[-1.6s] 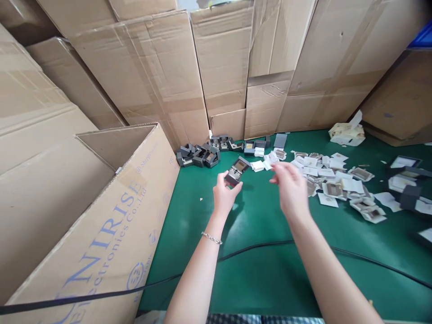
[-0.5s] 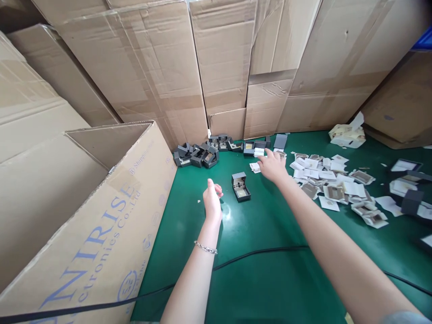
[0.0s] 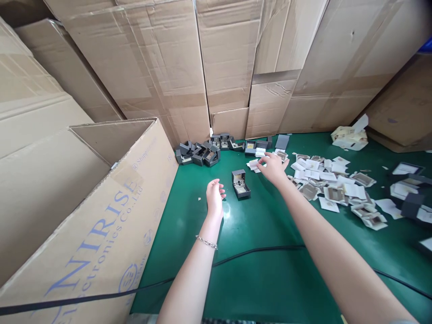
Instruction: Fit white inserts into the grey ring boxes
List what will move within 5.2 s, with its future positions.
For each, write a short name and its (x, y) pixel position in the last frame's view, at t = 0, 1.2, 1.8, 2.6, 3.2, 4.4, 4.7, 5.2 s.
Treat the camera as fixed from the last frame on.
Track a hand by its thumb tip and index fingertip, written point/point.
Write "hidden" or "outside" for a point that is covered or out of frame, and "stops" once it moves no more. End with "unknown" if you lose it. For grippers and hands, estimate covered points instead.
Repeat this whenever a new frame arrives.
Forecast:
grey hinged ring box: (240, 184) (240, 184) (242, 181) (245, 187) (252, 185) (248, 192) (247, 193) (243, 198)
white folded hinge insert: (262, 161) (245, 188) (258, 180) (253, 187) (249, 188) (246, 195) (246, 197) (241, 199)
left hand: (219, 184)/(219, 181) (244, 189)/(236, 188) (236, 185)/(229, 176) (242, 191)/(241, 182) (250, 197)/(244, 182) (249, 188)/(241, 188) (245, 188)/(241, 188) (244, 191)/(237, 194)
right hand: (259, 164)/(259, 166) (254, 188)/(257, 175) (260, 178)/(259, 182) (254, 185)/(253, 187) (253, 186)/(250, 187) (250, 191)/(250, 189) (249, 194)/(247, 187) (246, 199)/(241, 190)

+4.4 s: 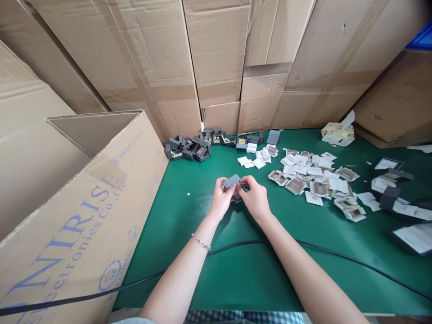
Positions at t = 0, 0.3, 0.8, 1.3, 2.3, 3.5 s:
grey hinged ring box: (232, 186) (230, 188) (226, 192) (231, 194) (235, 197) (232, 191)
left hand: (236, 183)/(229, 183) (233, 183)/(229, 183) (231, 186)/(224, 189) (231, 190)/(229, 193) (235, 192)/(235, 190) (228, 184)/(223, 181)
right hand: (237, 186)/(238, 184) (236, 189)/(235, 182) (233, 194)/(229, 185) (234, 197)/(232, 193) (239, 198)/(234, 195) (238, 164)/(248, 162)

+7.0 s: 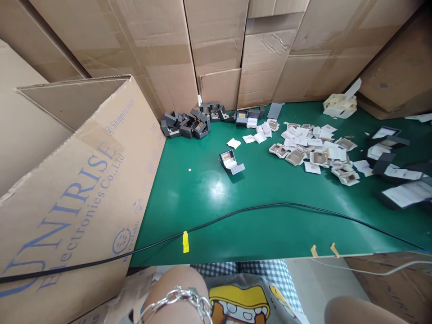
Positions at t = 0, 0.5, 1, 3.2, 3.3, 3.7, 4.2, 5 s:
grey hinged ring box: (232, 164) (232, 164) (232, 164) (225, 160) (224, 159) (221, 157) (222, 159) (205, 154)
white folded hinge insert: (231, 165) (231, 165) (231, 165) (225, 161) (224, 160) (221, 158) (222, 159) (202, 154)
white square pad insert: (249, 139) (249, 139) (249, 139) (249, 139) (249, 139) (247, 137) (248, 152) (251, 140)

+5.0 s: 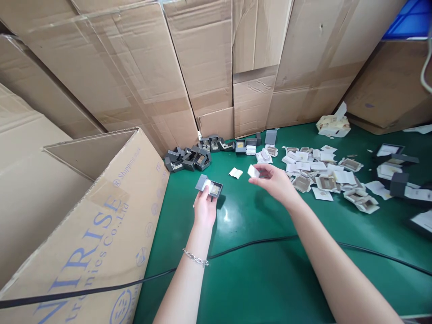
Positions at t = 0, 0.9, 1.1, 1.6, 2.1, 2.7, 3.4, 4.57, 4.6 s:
grey hinged ring box: (209, 186) (218, 186) (214, 186) (214, 186) (215, 186) (217, 188) (221, 188) (238, 190) (238, 190)
white folded hinge insert: (207, 185) (219, 186) (213, 185) (216, 185) (217, 186) (219, 186) (221, 187) hidden hidden
white square pad insert: (253, 172) (227, 191) (222, 189) (223, 190) (225, 190) (227, 192) (230, 189) (241, 182) (241, 182)
left hand: (207, 185)/(205, 182) (220, 188)/(220, 184) (218, 188)/(217, 183) (218, 186)/(218, 183) (223, 189)/(220, 184) (226, 190)/(222, 184) (226, 189)/(221, 184) (212, 194)/(201, 183) (212, 194)/(201, 182)
right hand: (248, 183)/(250, 173) (226, 196)/(223, 185) (225, 197)/(222, 183) (227, 196)/(224, 191) (226, 200)/(224, 191) (226, 199)/(227, 189) (232, 196)/(229, 182) (275, 179)/(283, 176) (274, 178)/(282, 175)

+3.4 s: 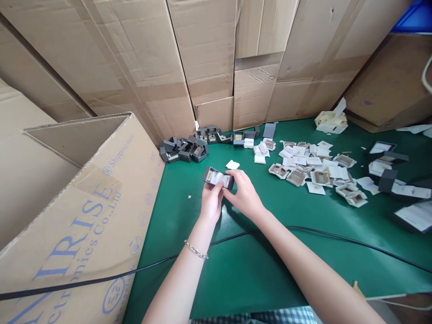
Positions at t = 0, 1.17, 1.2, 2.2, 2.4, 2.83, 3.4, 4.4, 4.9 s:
grey hinged ring box: (218, 178) (236, 180) stops
white square pad insert: (226, 181) (237, 175) stops
white tray insert with flaps: (279, 170) (275, 171) (274, 171) (224, 181) (224, 181) (226, 185) (226, 184) (228, 189) (254, 167)
left hand: (222, 180)/(217, 176) (208, 185)/(196, 174) (208, 185)/(197, 173) (228, 182)/(229, 175) (225, 181)/(229, 176) (225, 184)/(229, 178) (222, 182)/(229, 181) (221, 184)/(229, 185) (217, 172)/(218, 174)
right hand: (227, 187)/(226, 174) (270, 173)/(278, 170) (269, 172)/(278, 169) (226, 191)/(222, 168) (226, 189)/(223, 169) (225, 192)/(221, 179) (221, 197)/(221, 171) (228, 196)/(221, 182) (251, 164)/(249, 161)

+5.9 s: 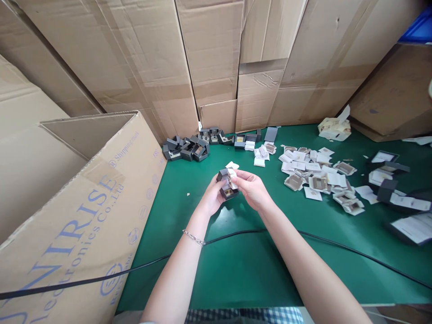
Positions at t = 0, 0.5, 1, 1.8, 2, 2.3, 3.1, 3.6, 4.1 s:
grey hinged ring box: (226, 184) (222, 177) (218, 173) (221, 174) (216, 172) (221, 177) (222, 178) (220, 181) (223, 179)
white tray insert with flaps: (232, 177) (229, 176) (226, 178) (224, 182) (220, 182) (220, 187) (223, 184) (226, 183) hidden
left hand: (229, 181)/(227, 173) (215, 172)/(218, 170) (214, 173)/(214, 170) (216, 173)/(218, 169) (211, 172)/(214, 167) (214, 173)/(218, 168) (224, 178)/(222, 170) (224, 177)/(219, 169) (233, 181)/(222, 169)
right hand: (232, 178)/(228, 171) (226, 182)/(228, 171) (222, 185)/(226, 172) (221, 186)/(220, 180) (219, 186)/(218, 182) (221, 183)/(217, 181) (226, 181)/(222, 181) (231, 179)/(228, 176) (229, 185)/(227, 176)

